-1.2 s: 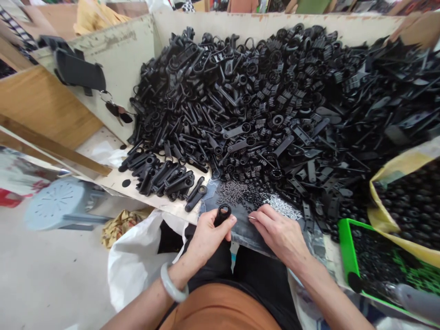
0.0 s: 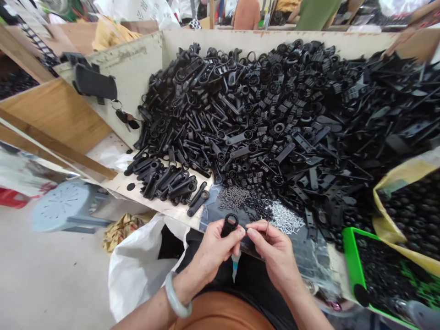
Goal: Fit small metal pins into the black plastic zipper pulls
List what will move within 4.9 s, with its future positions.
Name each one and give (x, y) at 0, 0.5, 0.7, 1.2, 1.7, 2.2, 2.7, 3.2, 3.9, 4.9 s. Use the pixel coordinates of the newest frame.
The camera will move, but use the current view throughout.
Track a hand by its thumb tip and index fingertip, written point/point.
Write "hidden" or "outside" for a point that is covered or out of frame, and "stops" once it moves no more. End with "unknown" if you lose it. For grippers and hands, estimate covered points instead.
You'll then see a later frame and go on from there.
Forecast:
black plastic zipper pull: (229, 226) (231, 229) (233, 229) (235, 234) (240, 242) (239, 239) (234, 233) (232, 230) stops
left hand: (248, 226)/(243, 235) (251, 229)/(245, 237) (252, 232)/(241, 238) (255, 238)/(242, 242) (247, 262)/(248, 245) (244, 261)/(249, 246) (243, 234)/(241, 240) (240, 230)/(241, 234) (240, 230)/(241, 236) (241, 230)/(236, 236)
right hand: (249, 229)/(246, 230) (250, 236)/(245, 233) (252, 238)/(248, 233) (253, 240)/(250, 238) (252, 241)/(248, 236) (251, 239)/(246, 242) (251, 245)/(236, 232) (259, 247)/(245, 229) (252, 243)/(240, 233) (254, 246)/(238, 233)

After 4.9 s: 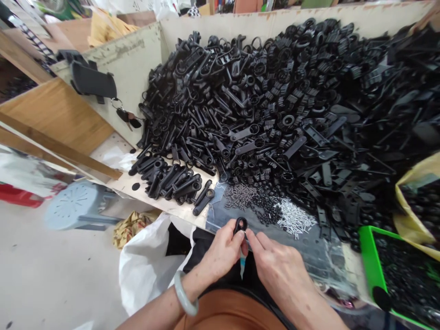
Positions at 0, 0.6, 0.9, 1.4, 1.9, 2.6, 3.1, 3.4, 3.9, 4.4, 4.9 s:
black plastic zipper pull: (239, 229) (226, 219) (234, 220) (247, 223) (246, 222) (246, 222) (248, 224) (256, 232) (255, 231) (252, 231) (259, 239)
thin metal pin: hidden hidden (324, 176) (313, 179) (302, 198) (280, 238) (279, 229) (275, 233) (276, 235) (278, 237) (280, 239)
left hand: (249, 229)/(244, 235) (234, 219)/(234, 221) (244, 220)/(243, 215) (248, 221)/(255, 207) (248, 232)/(255, 210) (257, 225)/(256, 219) (260, 227)/(260, 221) (261, 239)/(238, 200) (255, 240)/(244, 214) (251, 236)/(236, 204) (266, 259)/(270, 224)
right hand: (264, 246)/(246, 232) (289, 233)/(280, 216) (333, 180)/(323, 174) (309, 190)/(307, 187) (262, 240)/(256, 231) (257, 233)/(254, 233) (256, 231)/(259, 233) (261, 235)/(253, 234) (252, 235)/(245, 230) (247, 233)/(243, 228) (250, 242)/(249, 245)

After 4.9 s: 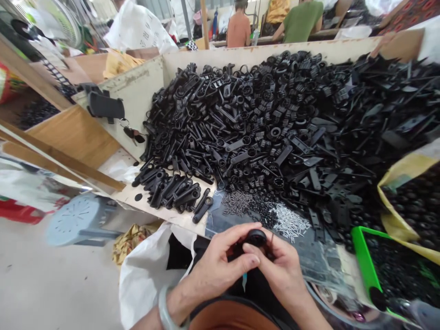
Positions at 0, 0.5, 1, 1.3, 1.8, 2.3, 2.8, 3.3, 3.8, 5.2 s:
black plastic zipper pull: (252, 241) (252, 234) (219, 213) (161, 187) hidden hidden hidden hidden hidden hidden
black plastic zipper pull: hidden hidden hidden hidden hidden hidden hidden (232, 213) (232, 225) (243, 244)
black plastic ring insert: hidden hidden hidden hidden hidden hidden hidden hidden (285, 171) (251, 234)
thin metal pin: (271, 240) (275, 223) hidden hidden hidden hidden hidden (262, 165) hidden hidden
left hand: (258, 258)/(261, 226) (236, 235)/(240, 225) (213, 221)/(217, 229) (164, 189)/(164, 185) (164, 190)/(163, 179) (178, 196)/(174, 181) (218, 194)/(227, 177) (236, 195)/(243, 199) (234, 208)/(244, 208) (250, 235)/(257, 236)
right hand: (244, 243)/(244, 248) (250, 222)/(245, 220) (217, 211)/(218, 204) (210, 200)/(208, 195) (185, 206)/(180, 188) (204, 194)/(200, 183) (225, 192)/(227, 199) (261, 169)/(261, 169) (282, 168)/(282, 161) (256, 242)/(249, 230)

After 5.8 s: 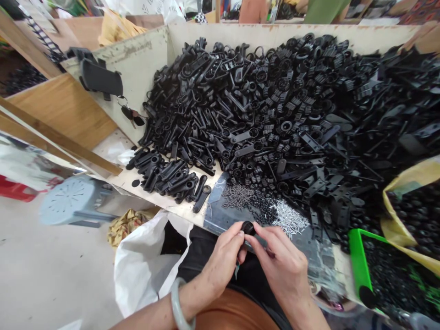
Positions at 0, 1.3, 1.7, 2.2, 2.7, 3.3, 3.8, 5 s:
black plastic zipper pull: (245, 233) (244, 243) (239, 240) (236, 240) (234, 247) (233, 252) (223, 208) (228, 217)
thin metal pin: hidden (279, 244) (272, 240) (265, 232) (258, 236) (273, 230) (285, 225) hidden
left hand: (245, 229)/(254, 234) (253, 243)/(260, 237) (241, 245)/(243, 220) (250, 248)/(244, 245) (249, 253)/(247, 247) (250, 257)/(244, 257) (222, 209)/(223, 211) (239, 216)/(237, 223)
right hand: (254, 235)/(251, 226) (251, 239)/(243, 225) (249, 234)/(242, 225) (246, 233)/(237, 225) (242, 240)/(233, 228) (243, 242)/(229, 231) (262, 223)/(257, 219) (271, 225)/(262, 224)

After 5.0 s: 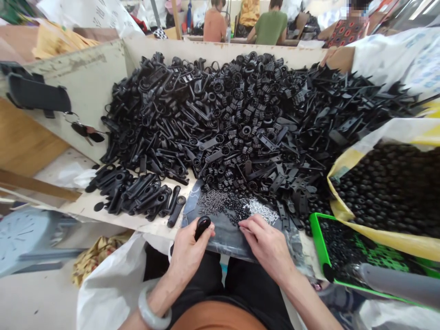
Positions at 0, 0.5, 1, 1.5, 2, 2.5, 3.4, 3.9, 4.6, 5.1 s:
black plastic zipper pull: (202, 227) (199, 229) (201, 232) (205, 235) (207, 235) (214, 239) (187, 230) (196, 234) (197, 230) (203, 232)
left hand: (212, 224)/(212, 231) (218, 225)/(214, 232) (219, 228)/(217, 239) (223, 231)/(221, 243) (226, 233)/(220, 240) (230, 236)/(220, 247) (202, 221)/(197, 233) (201, 234)/(203, 235) (209, 228)/(209, 234) (222, 229)/(218, 234)
right hand: (244, 226)/(237, 227) (230, 228)/(228, 229) (219, 231)/(218, 232) (224, 234)/(223, 235) (228, 237)/(222, 235) (234, 241)/(229, 237) (220, 231)/(217, 230) (229, 216)/(227, 218) (224, 213)/(223, 219) (222, 228)/(223, 229)

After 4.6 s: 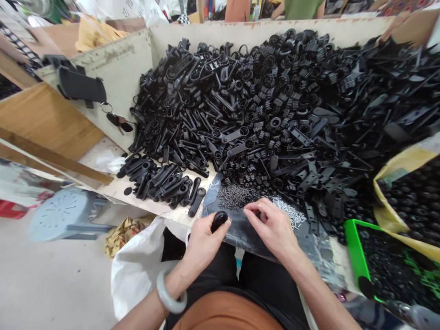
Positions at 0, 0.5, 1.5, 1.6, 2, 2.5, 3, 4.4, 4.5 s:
black plastic zipper pull: (219, 222) (226, 224) (225, 229) (225, 229) (230, 232) (236, 241) (238, 240) (231, 228) (230, 227)
left hand: (230, 221)/(231, 227) (247, 224)/(240, 228) (247, 228)/(239, 233) (248, 228)/(238, 233) (248, 232)/(241, 242) (248, 259)/(246, 241) (247, 260)/(253, 244) (239, 228)/(238, 228) (239, 229)/(238, 228)
right hand: (247, 208)/(245, 214) (247, 223)/(246, 224) (248, 233)/(243, 233) (249, 234)/(244, 233) (250, 238)/(246, 235) (254, 239)/(251, 234) (247, 239)/(243, 236) (278, 241)/(272, 230) (296, 241)/(286, 236)

